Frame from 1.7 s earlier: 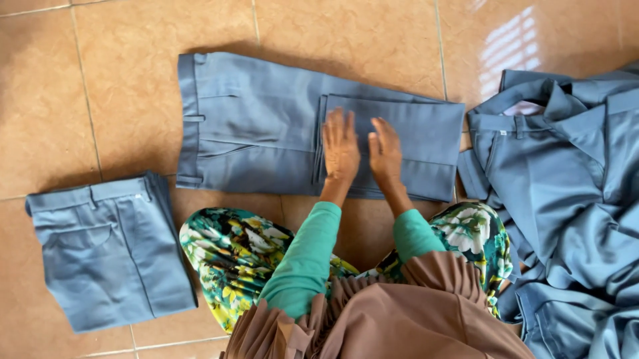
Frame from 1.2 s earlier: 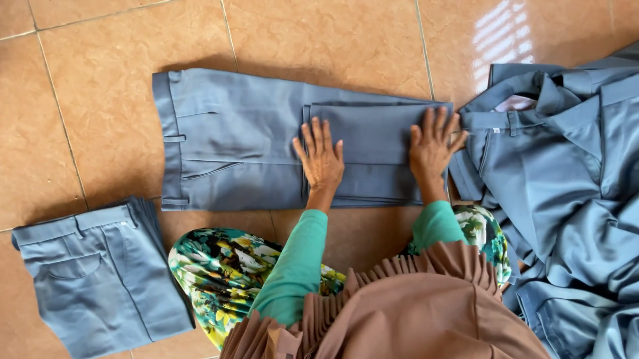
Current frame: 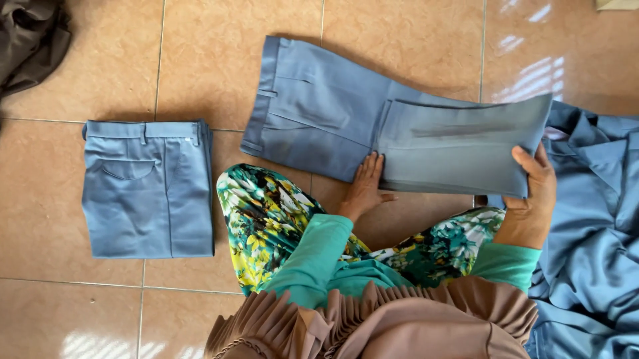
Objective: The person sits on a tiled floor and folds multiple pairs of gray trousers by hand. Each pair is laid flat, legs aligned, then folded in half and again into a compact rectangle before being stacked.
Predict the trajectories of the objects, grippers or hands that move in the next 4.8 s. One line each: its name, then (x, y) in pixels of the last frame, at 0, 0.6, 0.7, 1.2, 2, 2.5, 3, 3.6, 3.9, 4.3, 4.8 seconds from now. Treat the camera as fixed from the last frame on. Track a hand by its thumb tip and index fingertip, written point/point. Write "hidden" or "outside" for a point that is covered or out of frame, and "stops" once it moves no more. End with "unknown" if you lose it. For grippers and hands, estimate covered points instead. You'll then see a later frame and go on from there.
blue-gray trousers: (384, 130) (354, 134) (357, 136) (374, 135) (373, 131) (372, 135) (370, 138) (372, 134) (357, 144) (314, 148) (359, 117)
left hand: (397, 197)/(381, 156) (398, 197)/(395, 204) (401, 195)/(396, 204) (333, 162)/(330, 159) (362, 155)/(357, 136) (362, 125)/(360, 104) (322, 116)/(311, 95) (325, 155)/(306, 150) (322, 160)/(303, 163) (306, 126)/(262, 129) (365, 172)/(361, 190)
right hand: (514, 150)/(524, 127) (353, 129)/(368, 108) (367, 152)/(383, 132) (380, 161)/(391, 139) (367, 160)/(372, 140) (360, 125)/(364, 106) (405, 115)/(423, 95) (380, 176)/(398, 146) (376, 206)/(380, 167) (353, 194)/(361, 202) (385, 176)/(391, 165)

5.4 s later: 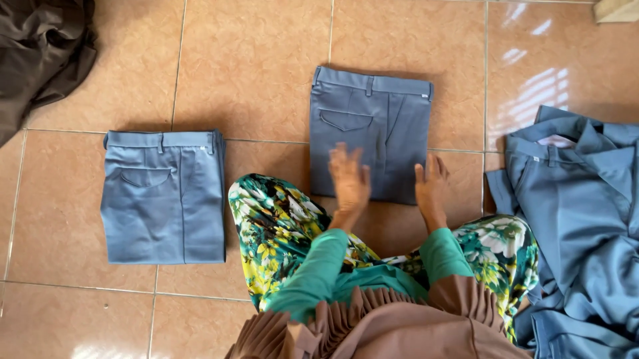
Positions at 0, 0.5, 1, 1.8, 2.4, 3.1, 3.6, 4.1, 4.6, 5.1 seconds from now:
blue-gray trousers: (370, 135) (370, 132) (370, 131) (378, 140) (380, 127) (177, 154) (178, 196) (149, 195) (156, 193) (160, 202)
left hand: (365, 165)/(360, 149) (336, 138)/(320, 123) (360, 111)/(357, 92) (344, 139)/(322, 142) (341, 129)/(329, 128) (133, 160)/(126, 161) (137, 202)/(126, 201) (177, 197)/(153, 195) (197, 199)/(173, 197) (214, 168)/(187, 161)
right hand: (417, 165)/(428, 154) (389, 152)/(401, 134) (380, 111)/(389, 93) (401, 139)/(420, 134) (410, 131)/(421, 123) (201, 160)/(217, 140) (204, 205)/(221, 180) (184, 175)/(165, 147) (194, 195)/(180, 172) (217, 163)/(208, 137)

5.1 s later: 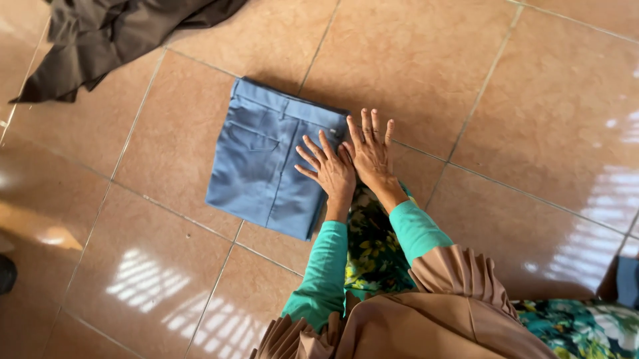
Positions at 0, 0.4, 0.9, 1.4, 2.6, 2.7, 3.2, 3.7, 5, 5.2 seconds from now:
left hand: (341, 148)/(319, 133) (380, 145)/(360, 124) (495, 185)/(494, 156) outside outside outside outside (627, 262)/(619, 244) (574, 181)/(530, 178) (558, 200)/(531, 201)
right hand: (344, 143)/(349, 116) (385, 140)/(401, 116) (506, 184)/(541, 175) outside unknown

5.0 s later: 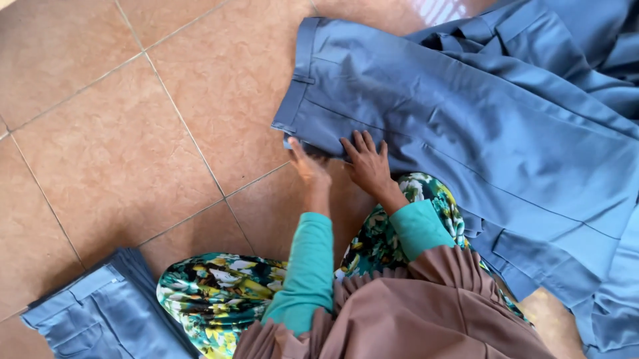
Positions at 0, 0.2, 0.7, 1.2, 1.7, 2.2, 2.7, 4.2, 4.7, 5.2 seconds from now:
blue-gray trousers: (469, 140) (467, 139) (322, 130) (276, 160) (286, 155) (282, 163) (287, 161) (180, 179) (170, 179) (182, 181)
left hand: (297, 129)/(292, 141) (324, 135)/(321, 146) (197, 178)/(198, 183) (166, 221)/(176, 226) (239, 221)/(257, 212) (248, 209)/(253, 212) (248, 192)/(262, 195) (133, 190)/(156, 189) (110, 186)/(134, 186) (102, 189)/(126, 187)
right hand: (346, 165)/(343, 139) (345, 175)/(340, 143) (283, 197)/(262, 179) (278, 202)/(274, 201) (311, 188)/(309, 186) (305, 165)/(299, 170) (317, 213)/(302, 195) (301, 178)/(298, 174) (289, 156)/(278, 151) (290, 228)/(290, 206)

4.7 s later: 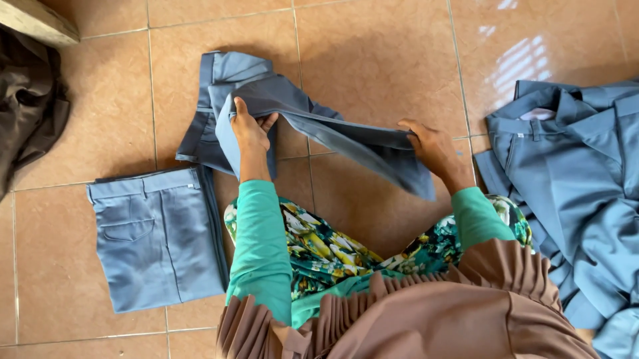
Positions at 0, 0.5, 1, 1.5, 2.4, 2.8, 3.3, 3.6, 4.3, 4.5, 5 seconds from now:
blue-gray trousers: (290, 112) (295, 119) (281, 79) (307, 132) (313, 132) (310, 132) (313, 138) stops
left hand: (237, 96)/(244, 108) (235, 94)/(242, 105) (193, 60)/(198, 58) (230, 160)/(229, 172) (299, 179)/(299, 174) (290, 182)/(287, 181) (309, 181)/(304, 179) (352, 154)/(353, 145) (317, 100)/(308, 83) (382, 131)/(385, 110) (344, 128)/(337, 109)
right hand: (405, 133)/(397, 124) (362, 202)/(371, 182) (463, 75)/(451, 53) (436, 184)/(418, 172) (441, 157)/(452, 151) (431, 171)/(442, 158) (433, 163)/(446, 162) (421, 139)/(440, 118) (395, 121)/(408, 105) stops

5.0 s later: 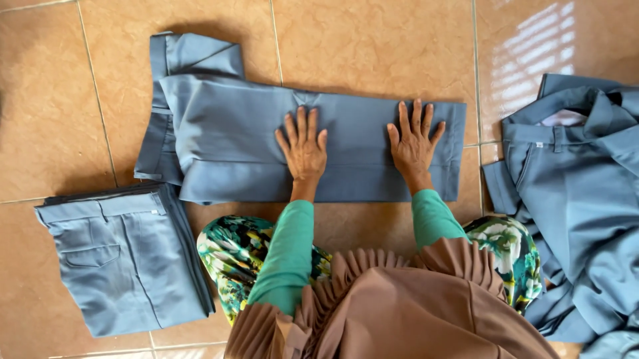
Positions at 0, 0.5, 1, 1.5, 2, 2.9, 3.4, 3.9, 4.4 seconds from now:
blue-gray trousers: (295, 143) (289, 144) (291, 141) (286, 144) (288, 147) (327, 146) (301, 136) stops
left hand: (328, 131)/(319, 109) (327, 139)/(312, 118) (323, 144)/(305, 125) (331, 115)/(322, 90) (327, 142)/(310, 123) (439, 140)/(436, 134) (320, 141)/(309, 133) (322, 149)/(304, 137) (365, 127)/(363, 105)
right hand: (389, 124)/(403, 101) (357, 126)/(363, 103) (421, 127)/(442, 106) (410, 103)/(422, 79) (434, 135)/(458, 127) (445, 142)/(516, 76) (434, 137)/(453, 125) (452, 134)/(465, 125) (376, 135)/(381, 115)

